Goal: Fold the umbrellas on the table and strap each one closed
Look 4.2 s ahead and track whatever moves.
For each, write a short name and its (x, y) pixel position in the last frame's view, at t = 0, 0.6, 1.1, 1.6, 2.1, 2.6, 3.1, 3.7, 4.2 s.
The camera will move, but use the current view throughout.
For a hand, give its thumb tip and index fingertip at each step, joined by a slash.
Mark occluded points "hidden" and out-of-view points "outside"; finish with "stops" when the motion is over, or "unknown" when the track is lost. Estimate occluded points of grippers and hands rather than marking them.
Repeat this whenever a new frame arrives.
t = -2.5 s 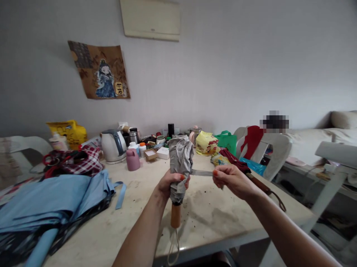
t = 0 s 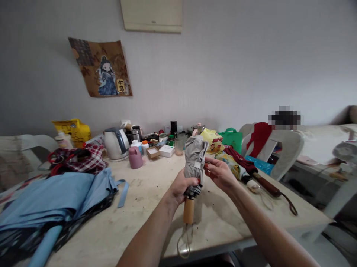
grey umbrella with wooden handle: (193, 172) (190, 168) (192, 166) (192, 167) (192, 168) (191, 167) (201, 175) (203, 180) (204, 181)
left hand: (200, 183)/(198, 173) (196, 177)/(192, 165) (195, 179)/(189, 165) (196, 179)/(189, 165) (198, 179)/(192, 168) (196, 180)/(196, 174) (209, 192)/(208, 178) (206, 201)/(210, 196) (205, 199)/(210, 190)
right hand: (204, 164)/(203, 161) (211, 167)/(210, 175) (200, 170)/(202, 178) (202, 169)/(204, 178) (202, 166)/(204, 175) (218, 155)/(208, 152) (197, 153)/(206, 145) (205, 165)/(199, 154) (204, 164)/(200, 157)

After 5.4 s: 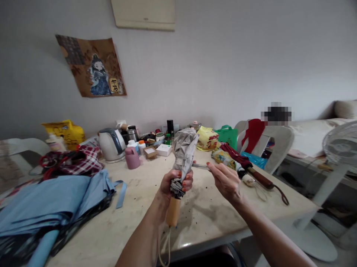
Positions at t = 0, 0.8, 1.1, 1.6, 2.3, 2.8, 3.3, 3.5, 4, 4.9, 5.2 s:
grey umbrella with wooden handle: (181, 166) (187, 168) (182, 165) (182, 165) (173, 165) (186, 168) (189, 167) (192, 166) (176, 160) (165, 188) (171, 187)
left hand: (181, 174)/(191, 168) (190, 178)/(191, 176) (190, 175)/(188, 170) unknown
right hand: (212, 170)/(205, 165) (205, 169)/(206, 177) (196, 168)/(201, 178) (196, 169)/(202, 178) (204, 167)/(204, 175) (206, 172)/(209, 182) (198, 173)/(203, 182) (200, 177)/(200, 183) (191, 192)/(193, 170) (178, 207)/(179, 193) (183, 205)/(183, 192)

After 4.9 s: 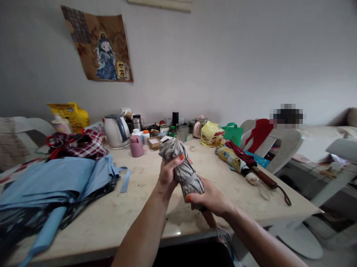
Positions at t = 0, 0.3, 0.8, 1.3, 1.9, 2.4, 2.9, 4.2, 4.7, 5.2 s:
grey umbrella with wooden handle: (186, 177) (186, 177) (188, 189) (185, 178) (225, 162) (227, 165) stops
right hand: (187, 198)/(186, 184) (190, 196)/(190, 184) (200, 197)/(185, 202) (204, 208)/(208, 207) (234, 175)/(236, 177) (215, 166)/(216, 163) (207, 159)/(206, 160) (205, 162)/(204, 163) (203, 163)/(202, 164) (204, 165)/(202, 164)

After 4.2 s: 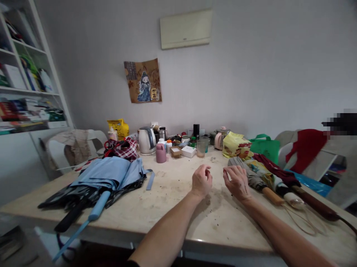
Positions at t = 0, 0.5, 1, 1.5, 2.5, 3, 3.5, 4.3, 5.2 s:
light blue umbrella with black lining: (110, 174) (110, 174) (109, 174) (137, 137) (202, 193) (186, 182) (201, 204) (162, 169) (181, 180)
left hand: (207, 174)/(212, 169) (209, 172)/(213, 166) (102, 205)/(97, 204) (109, 180)/(124, 176) (184, 170)/(181, 174) (112, 154)/(107, 155) (162, 184)/(165, 155) (145, 154)/(142, 157) (171, 147)/(177, 148)
right hand: (224, 170)/(223, 171) (223, 171)/(222, 172) (224, 174)/(223, 174) (223, 177)/(221, 178) (224, 160)/(223, 159) (291, 145)/(293, 145) (260, 158)/(258, 157) unknown

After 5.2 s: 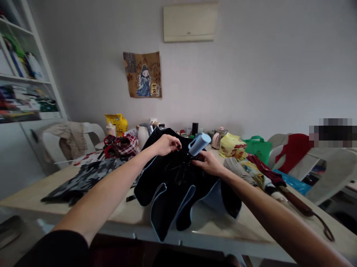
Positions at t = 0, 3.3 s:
light blue umbrella with black lining: (181, 178) (194, 189)
right hand: (192, 162)/(190, 157) (207, 191)/(205, 146)

